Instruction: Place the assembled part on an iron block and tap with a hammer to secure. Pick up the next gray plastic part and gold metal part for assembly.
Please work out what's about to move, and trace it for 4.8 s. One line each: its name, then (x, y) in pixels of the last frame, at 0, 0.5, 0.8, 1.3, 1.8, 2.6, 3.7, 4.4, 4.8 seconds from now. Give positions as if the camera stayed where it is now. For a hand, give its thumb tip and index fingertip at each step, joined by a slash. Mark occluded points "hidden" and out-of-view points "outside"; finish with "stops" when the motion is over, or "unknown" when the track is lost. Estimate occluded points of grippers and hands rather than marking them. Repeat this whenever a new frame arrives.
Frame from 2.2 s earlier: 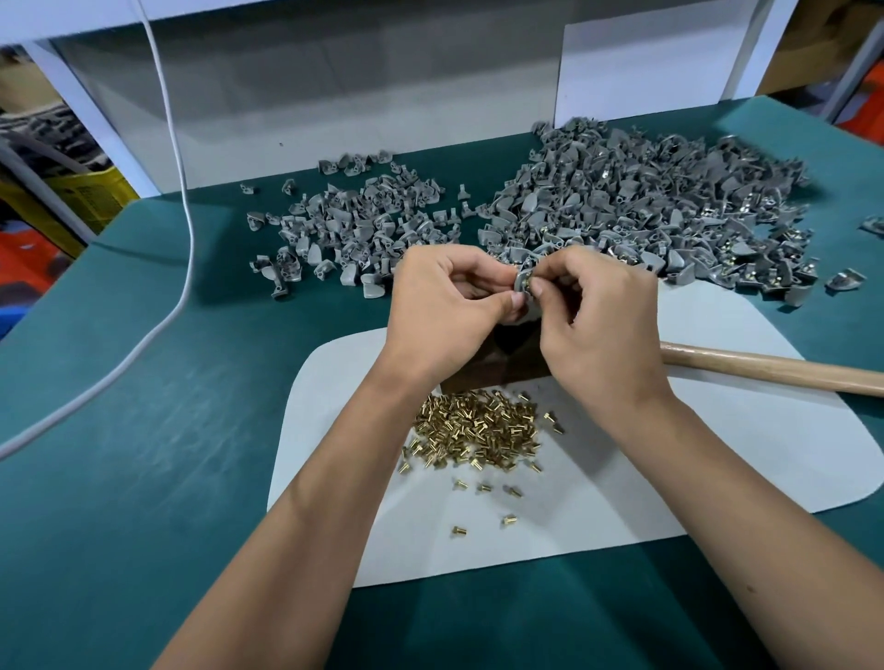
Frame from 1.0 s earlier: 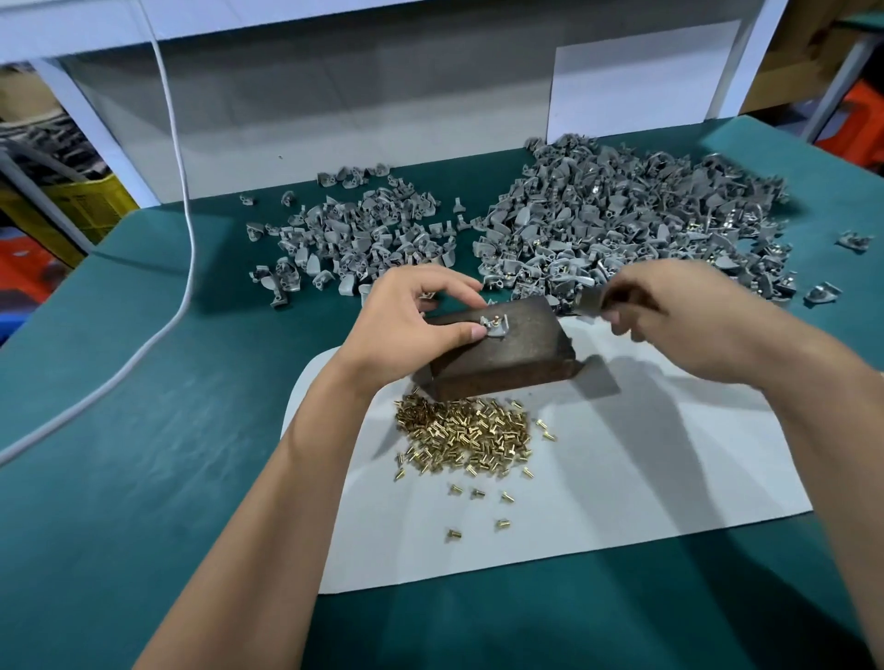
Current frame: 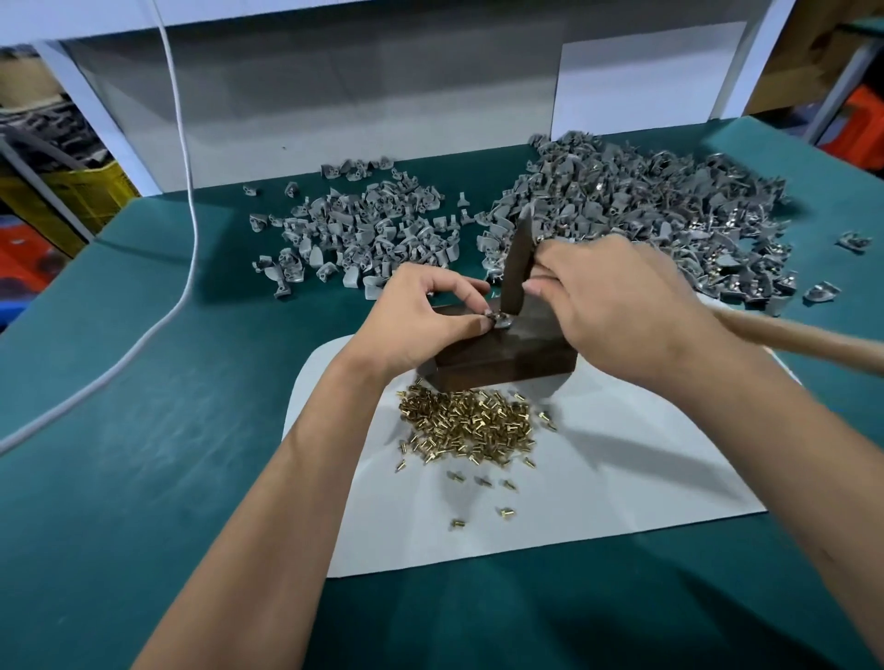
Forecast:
wooden-handled hammer: (704, 318) (707, 341) (708, 349) (728, 316) (737, 323) (724, 350) stops
gray plastic part: (500, 321) (499, 320) (499, 320) (500, 317) (500, 313) (514, 289) hidden hidden hidden
gray plastic part: hidden hidden hidden hidden hidden hidden (420, 312) (463, 268) (494, 287)
gold metal rivet: (457, 524) (457, 524) (457, 524) (457, 524) (457, 524) (457, 524) (459, 557) (514, 289) (519, 293)
left hand: (484, 324)/(482, 320) (484, 326)/(482, 320) (482, 326)/(480, 322) (484, 325)/(482, 320) (489, 315)/(492, 319) (473, 278)/(470, 292) (410, 316)/(416, 307) (454, 267)/(466, 251) (482, 293)/(496, 265)
right hand: (527, 269)/(538, 276) (521, 266)/(531, 267) (525, 265)/(539, 276) (536, 228)/(542, 233) (585, 288)/(595, 286) (512, 295)/(528, 296) (450, 561)/(453, 540) (520, 294)/(513, 286) (522, 294)/(528, 265)

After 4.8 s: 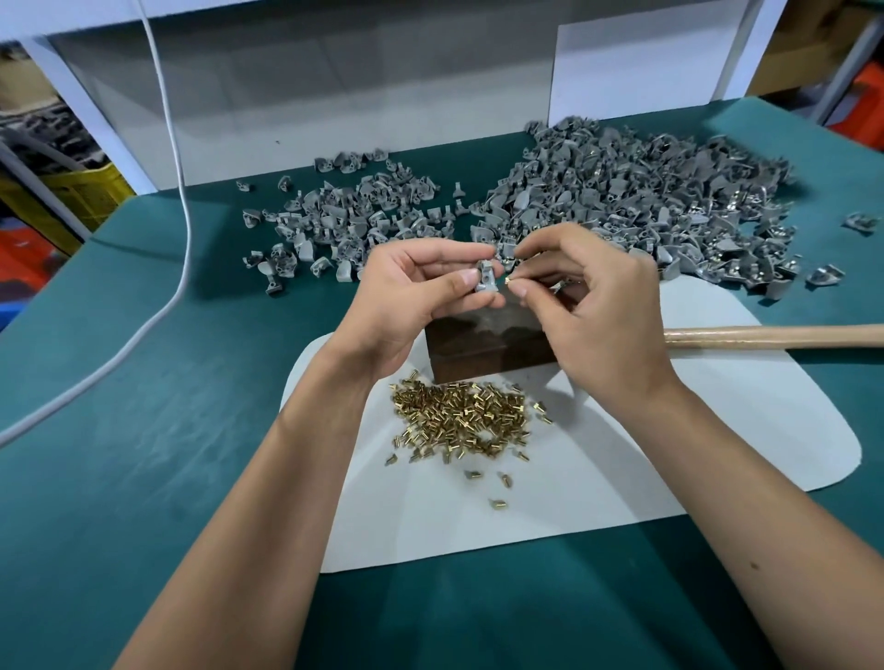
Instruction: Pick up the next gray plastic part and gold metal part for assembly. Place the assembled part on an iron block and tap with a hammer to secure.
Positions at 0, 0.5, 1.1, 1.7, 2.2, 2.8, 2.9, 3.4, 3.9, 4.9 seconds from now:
wooden-handled hammer: (725, 337) (725, 337) (725, 337) (725, 337) (725, 337) (725, 337) (725, 337) (723, 336) (723, 294) (700, 281)
gray plastic part: (486, 276) (502, 282) (507, 284) (499, 275) (519, 266) (517, 281) (517, 280) (488, 277) (489, 305) (489, 303)
left hand: (474, 283)/(488, 253) (493, 293)/(499, 268) (504, 307)/(503, 283) (487, 281)/(495, 263) (516, 292)/(509, 259) (512, 306)/(510, 280) (514, 306)/(513, 279) (485, 291)/(487, 270) (473, 308)/(473, 290) (473, 311)/(470, 308)
right hand: (514, 283)/(519, 253) (512, 291)/(522, 261) (521, 299)/(516, 270) (517, 276)/(513, 266) (541, 259)/(538, 260) (539, 277)/(534, 277) (538, 278)/(533, 278) (595, 324)/(585, 315) (606, 275)/(604, 290) (514, 225)/(527, 234)

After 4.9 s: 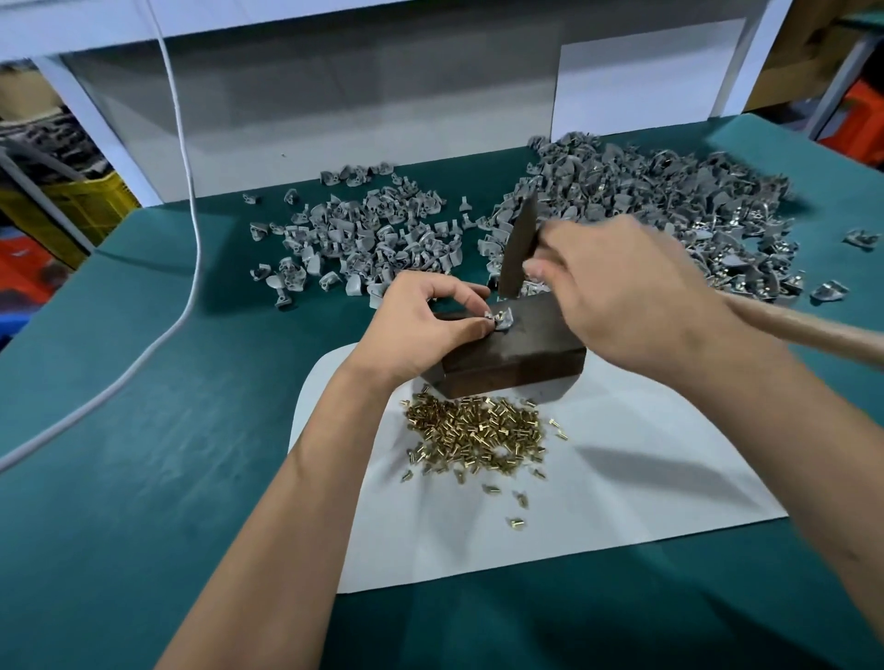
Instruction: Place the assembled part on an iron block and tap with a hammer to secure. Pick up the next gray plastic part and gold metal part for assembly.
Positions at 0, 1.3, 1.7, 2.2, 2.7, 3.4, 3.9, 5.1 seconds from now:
wooden-handled hammer: (718, 303) (698, 313) (751, 328) (772, 353) (741, 360) stops
gray plastic part: (501, 319) (501, 319) (506, 319) (517, 313) (562, 295) hidden hidden hidden
gray plastic part: hidden hidden hidden hidden hidden (419, 295) (410, 278) (518, 286)
left hand: (485, 326)/(482, 324) (488, 327)/(485, 324) (494, 323)/(496, 322) (502, 317)/(506, 317) (419, 292)/(429, 284) (415, 316)/(428, 286) (415, 284)/(411, 259) (523, 314)/(522, 267)
right hand: (530, 245)/(542, 253) (534, 235)/(543, 238) (580, 299)/(587, 285) (596, 333)/(594, 321) (543, 295)/(574, 310) (406, 450)/(407, 436) (414, 423)/(415, 427) (539, 291)/(543, 263)

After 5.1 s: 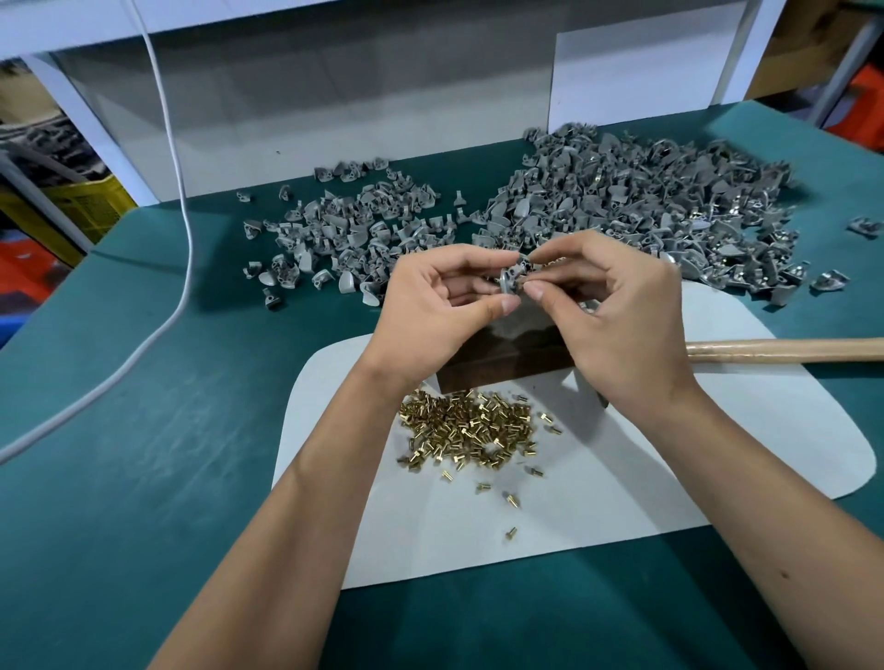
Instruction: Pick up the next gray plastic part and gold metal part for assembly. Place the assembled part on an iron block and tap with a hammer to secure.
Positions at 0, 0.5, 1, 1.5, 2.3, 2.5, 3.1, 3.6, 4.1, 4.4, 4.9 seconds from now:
wooden-handled hammer: (739, 352) (739, 352) (739, 352) (739, 352) (739, 352) (739, 352) (739, 352) (740, 351) (767, 281) (731, 316) (723, 342)
gray plastic part: (508, 279) (517, 281) (517, 289) (510, 289) (530, 276) (533, 276) (539, 275) (522, 300) (505, 317) stops
left hand: (514, 307)/(512, 259) (520, 317)/(517, 262) (521, 321)/(515, 275) (515, 320)/(508, 279) (529, 300)/(521, 274) (529, 299)/(526, 275) (529, 293)/(533, 277) (507, 299)/(513, 285) (494, 322)/(494, 310) (491, 324)/(490, 320) (492, 323)/(489, 317)
right hand: (529, 284)/(532, 255) (534, 278)/(541, 255) (533, 293)/(533, 281) (524, 293)/(529, 272) (550, 273)/(547, 273) (555, 276)/(550, 274) (561, 279)/(553, 277) (635, 342)/(629, 330) (624, 280)/(633, 297) (557, 247)/(574, 280) (527, 266)/(542, 279)

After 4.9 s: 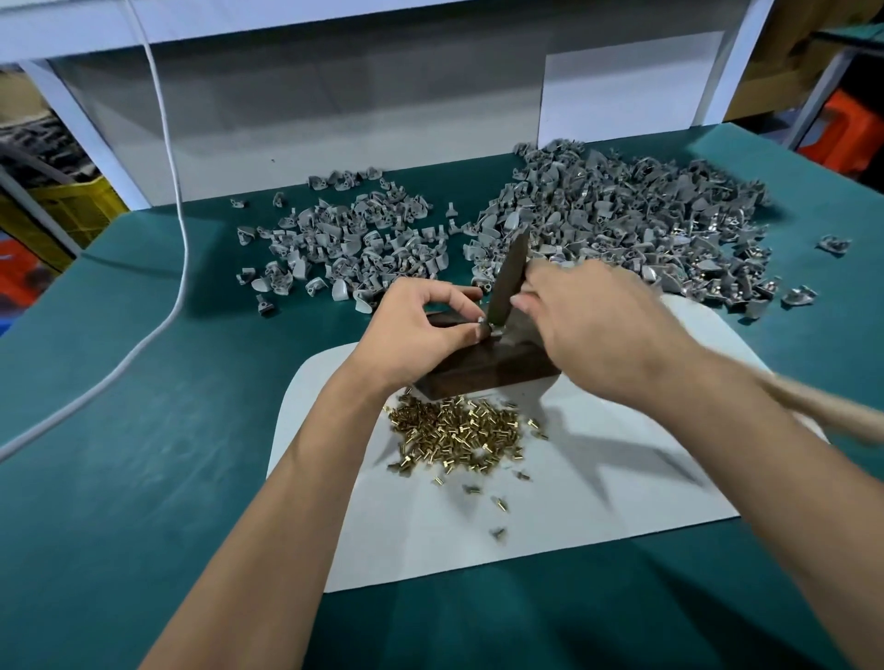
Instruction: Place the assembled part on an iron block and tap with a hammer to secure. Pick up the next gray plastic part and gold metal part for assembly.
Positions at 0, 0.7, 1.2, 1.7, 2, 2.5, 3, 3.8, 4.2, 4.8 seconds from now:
wooden-handled hammer: (698, 352) (713, 351) (696, 345) (726, 329) (732, 302) (718, 362) (779, 374) (710, 400) stops
gray plastic part: (493, 329) (495, 328) (495, 326) (495, 331) (493, 331) (492, 335) (490, 317) (549, 286) hidden hidden
left hand: (482, 332)/(480, 326) (481, 335)/(481, 328) (483, 333)/(481, 327) (487, 339)/(483, 329) (483, 342)/(482, 332) (484, 342)/(480, 333) (478, 321)/(481, 321) (415, 282)/(416, 283) (394, 316)/(390, 289) (397, 324)/(421, 303)
right hand: (517, 278)/(531, 290) (526, 281)/(543, 295) (517, 261)/(533, 272) (531, 280)/(543, 285) (546, 233)/(554, 246) (509, 293)/(522, 305) (665, 353)/(673, 358) (551, 275)/(553, 281) (507, 324)/(499, 299) (411, 444)/(413, 455)

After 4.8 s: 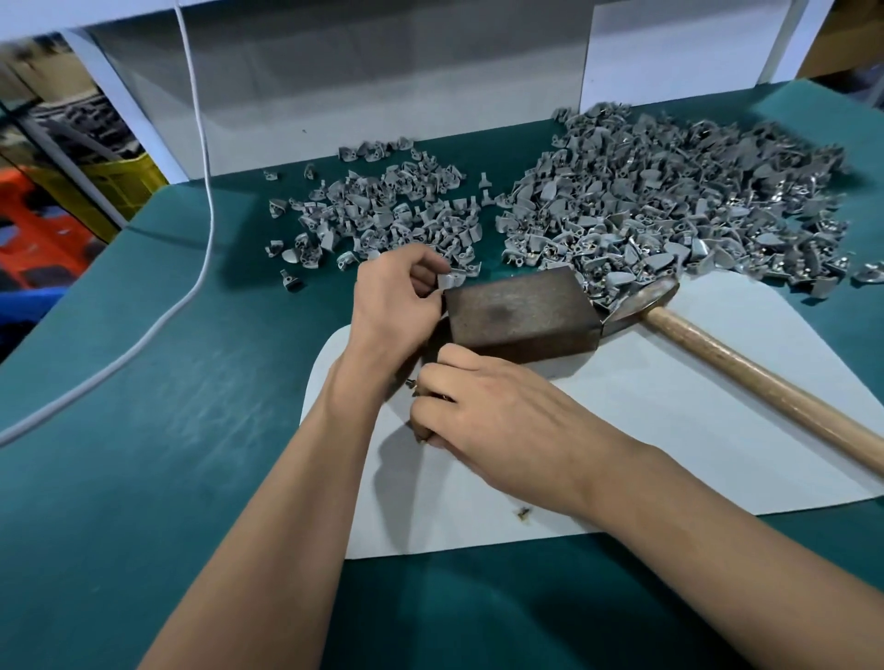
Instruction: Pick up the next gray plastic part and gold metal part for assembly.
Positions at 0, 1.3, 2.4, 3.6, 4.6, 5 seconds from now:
wooden-handled hammer: (760, 387) (760, 387) (760, 387) (760, 387) (782, 389) (753, 325)
gray plastic part: (446, 282) (526, 264) (547, 274) (542, 270) (518, 293) (522, 297)
left hand: (425, 298)/(450, 276) (527, 286)/(519, 250) (546, 299)/(544, 275) (542, 304)/(541, 265) (506, 305)/(498, 297) (507, 305)/(500, 303)
right hand: (436, 419)/(438, 429) (548, 269)/(562, 244) (564, 274)/(576, 260) (561, 274)/(559, 272) (663, 329)/(690, 336) (588, 247)/(602, 279)

